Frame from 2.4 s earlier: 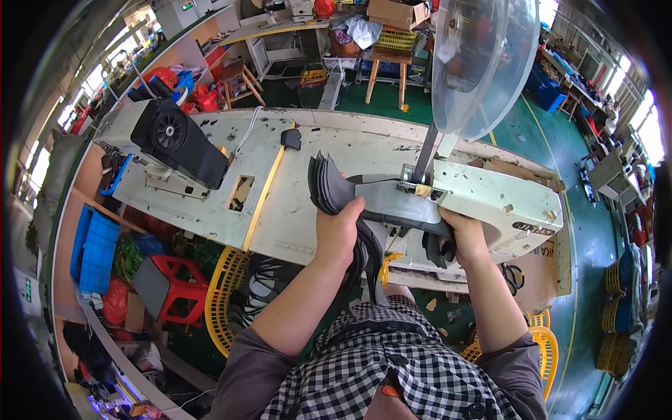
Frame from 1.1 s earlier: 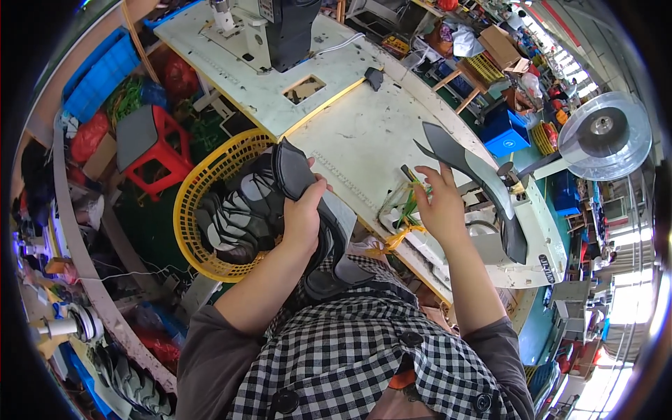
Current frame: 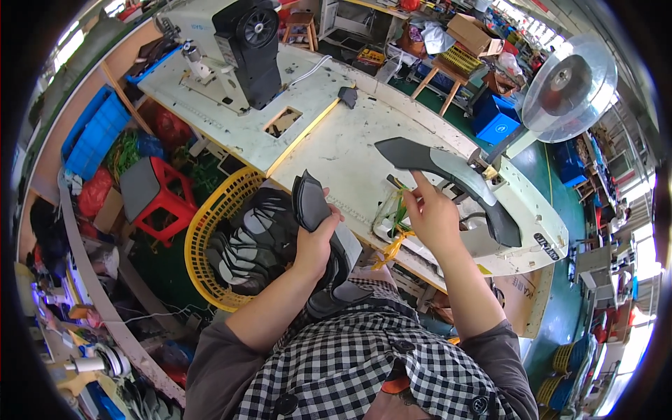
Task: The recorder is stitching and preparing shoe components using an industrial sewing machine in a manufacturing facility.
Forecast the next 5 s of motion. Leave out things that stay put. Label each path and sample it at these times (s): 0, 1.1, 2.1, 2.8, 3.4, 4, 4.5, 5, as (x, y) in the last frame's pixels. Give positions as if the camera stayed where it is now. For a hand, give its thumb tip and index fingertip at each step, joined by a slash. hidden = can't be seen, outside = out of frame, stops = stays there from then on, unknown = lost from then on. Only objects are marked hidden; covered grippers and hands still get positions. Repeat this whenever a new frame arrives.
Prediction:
stack of gray shoe uppers: (317, 215) (398, 148) (396, 152) (423, 191) (389, 147) (436, 194) (404, 154) (392, 158)
two-tone gray shoe upper: hidden hidden hidden (453, 230) (458, 189) (475, 179) (475, 179) hidden
two-tone gray shoe upper: hidden hidden hidden hidden hidden (437, 236) (453, 197) (457, 172)
left hand: (336, 216)/(328, 192) (418, 162)/(412, 133) (418, 162)/(411, 138) (415, 199)/(424, 166) (412, 155)/(399, 138) (424, 195)/(435, 162) (424, 164)/(416, 138) (421, 165)/(406, 145)
right hand: (410, 197)/(418, 162) (474, 211)/(469, 211) (476, 206)/(475, 198) (422, 275)/(439, 258) (474, 212)/(469, 210) (412, 267)/(432, 235) (480, 214)/(472, 210) (482, 234)/(462, 224)

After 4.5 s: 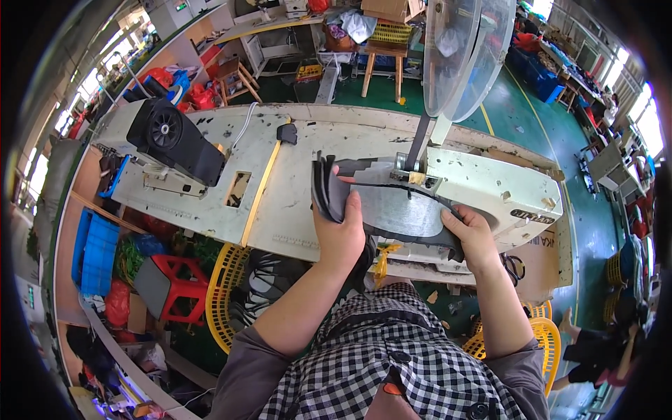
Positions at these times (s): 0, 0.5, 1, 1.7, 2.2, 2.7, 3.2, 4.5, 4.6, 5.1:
stack of gray shoe uppers: (329, 194) (319, 203) (302, 203) (331, 178) (339, 242) (309, 238) (294, 202) hidden hidden hidden
two-tone gray shoe upper: (399, 213) (391, 186) (409, 193) hidden hidden hidden hidden hidden hidden hidden
two-tone gray shoe upper: hidden hidden (388, 235) (394, 200) (409, 195) (409, 195) (409, 195) hidden hidden hidden
two-tone gray shoe upper: hidden hidden hidden hidden (376, 267) (372, 258) (387, 223) (404, 194) hidden hidden
two-tone gray shoe upper: hidden hidden hidden hidden hidden hidden hidden (373, 233) (385, 215) (390, 202)
left hand: (354, 194)/(335, 170) (349, 197)/(331, 180) (330, 199)/(308, 168) (349, 179)/(332, 170) (370, 243)/(369, 201) (351, 241)/(348, 198) (336, 203)/(318, 183) (324, 205)/(332, 184) (331, 197)/(342, 195) (347, 182)/(360, 190)
right hand: (443, 213)/(435, 208) (446, 241)/(430, 228) (438, 258)/(442, 242) (441, 196)/(435, 197) (366, 319)/(380, 259) (367, 310)/(389, 248) (441, 251)/(449, 233) (429, 284)/(437, 262) (453, 241)/(456, 232) (445, 207)/(437, 207)

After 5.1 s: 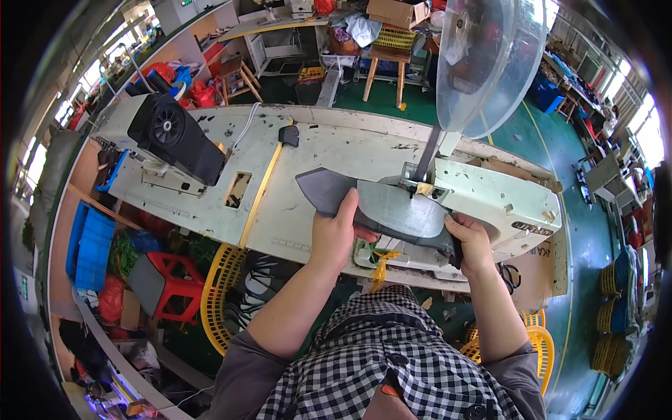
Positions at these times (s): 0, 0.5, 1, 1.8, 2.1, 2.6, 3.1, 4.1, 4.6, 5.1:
stack of gray shoe uppers: hidden hidden hidden (244, 329) (246, 321) (237, 336) (248, 280) (312, 292) (336, 292) (312, 252)
two-tone gray shoe upper: (394, 210) (399, 189) stops
left hand: (353, 188)/(364, 197) (368, 235)/(370, 242) (343, 195)/(346, 185) (260, 320)/(246, 343) (249, 311)/(238, 333) (240, 339)/(225, 338) (285, 331)/(226, 296) (326, 300)/(311, 266) (346, 306)/(326, 269) (332, 254)/(311, 232)
right hand: (447, 216)/(439, 215) (439, 260)/(427, 270) (427, 208)/(425, 203) (446, 290)/(443, 286) (450, 299)/(448, 291) (363, 313)/(360, 305) (267, 280)/(262, 276) (338, 292)/(341, 238) (358, 316)/(357, 286) (355, 329)/(381, 282)

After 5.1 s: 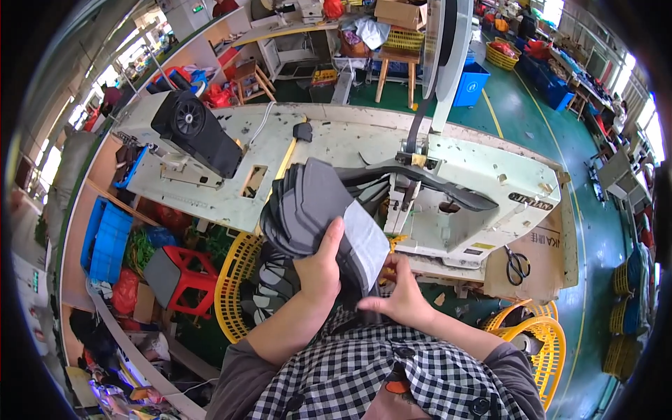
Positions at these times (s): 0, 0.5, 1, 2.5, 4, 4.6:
stack of gray shoe uppers: (320, 220) (313, 215) (334, 192) (323, 185) (315, 226) (331, 185)
two-tone gray shoe upper: (359, 241) (384, 233) (401, 195) (400, 168) hidden hidden
two-tone gray shoe upper: hidden hidden hidden (397, 197) (405, 177) (405, 177)
two-tone gray shoe upper: hidden hidden hidden hidden (364, 256) (398, 200)
left hand: (339, 222)/(321, 204) (335, 228)/(320, 200) (358, 193)/(340, 179) (348, 187)/(331, 175) (337, 237)/(325, 213) (354, 183)/(342, 175)
right hand: (361, 304)/(387, 259) (427, 266)/(434, 257) (449, 193)/(442, 201) (435, 208)/(436, 204) (386, 279)/(396, 260) (432, 201)/(431, 198)

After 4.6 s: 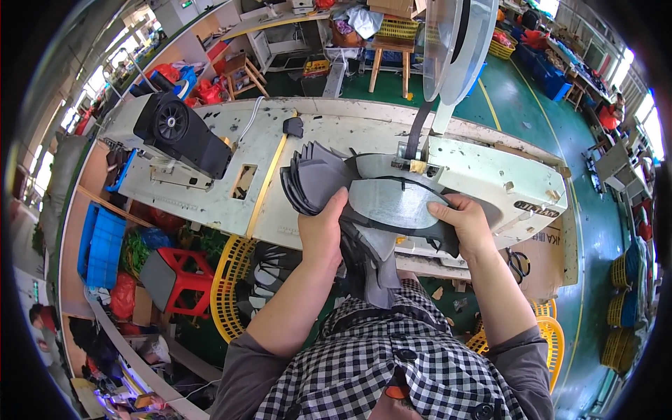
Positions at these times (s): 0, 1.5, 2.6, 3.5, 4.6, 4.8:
stack of gray shoe uppers: (320, 191) (301, 197) (327, 232) (323, 214) (327, 229) (305, 219)
two-tone gray shoe upper: (394, 205) (393, 177) hidden hidden hidden hidden
two-tone gray shoe upper: hidden (387, 217) (403, 180) (403, 180) hidden hidden
two-tone gray shoe upper: hidden hidden (362, 254) (384, 246) (404, 182) (404, 182)
left hand: (345, 189)/(332, 179) (334, 205)/(309, 180) (340, 237)/(344, 224) (343, 228)/(324, 198) (342, 231)/(328, 214) (328, 225)/(301, 200)
right hand: (430, 207)/(429, 201) (444, 226)/(451, 212) (385, 313)/(389, 263) (404, 292)/(427, 238) (373, 296)/(386, 259) (392, 290)/(404, 268)

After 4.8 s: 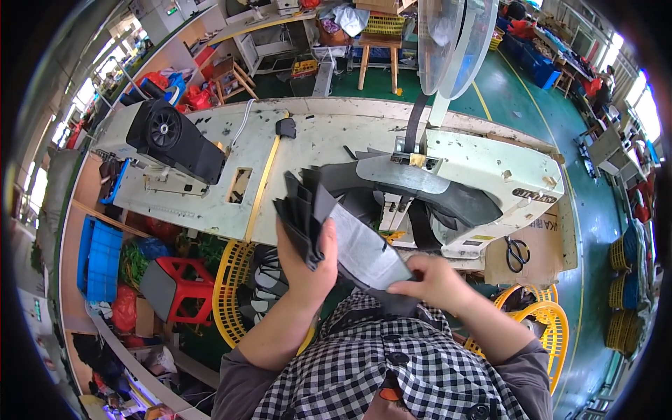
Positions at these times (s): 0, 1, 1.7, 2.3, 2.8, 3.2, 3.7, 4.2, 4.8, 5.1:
stack of gray shoe uppers: (307, 218) (333, 222) (335, 227) (336, 181) (323, 214) (334, 222) (322, 179) (319, 182) (318, 222) (339, 217)
two-tone gray shoe upper: (365, 252) (402, 176) (402, 176) hidden hidden hidden hidden hidden hidden hidden
two-tone gray shoe upper: hidden (366, 247) (381, 258) (399, 197) (396, 175) (402, 178) hidden hidden hidden hidden
two-tone gray shoe upper: hidden hidden hidden hidden hidden (373, 247) (406, 204) (396, 193) (400, 175) (400, 175)
left hand: (330, 223)/(302, 200) (348, 226)/(345, 207) (349, 238)/(320, 201) (356, 190)/(327, 174) (335, 194)/(316, 182) (346, 238)/(328, 198) (346, 188)/(320, 164) (341, 191)/(315, 174) (333, 213)/(312, 191) (340, 234)/(326, 194)
right hand: (397, 284)/(406, 262) (412, 290)/(403, 250) (385, 297)/(397, 250) (444, 201)/(438, 199) (459, 221)/(458, 204) (384, 293)/(392, 248) (445, 243)/(452, 219) (448, 195)/(444, 186) (432, 267)/(413, 241) (380, 292)/(390, 249)

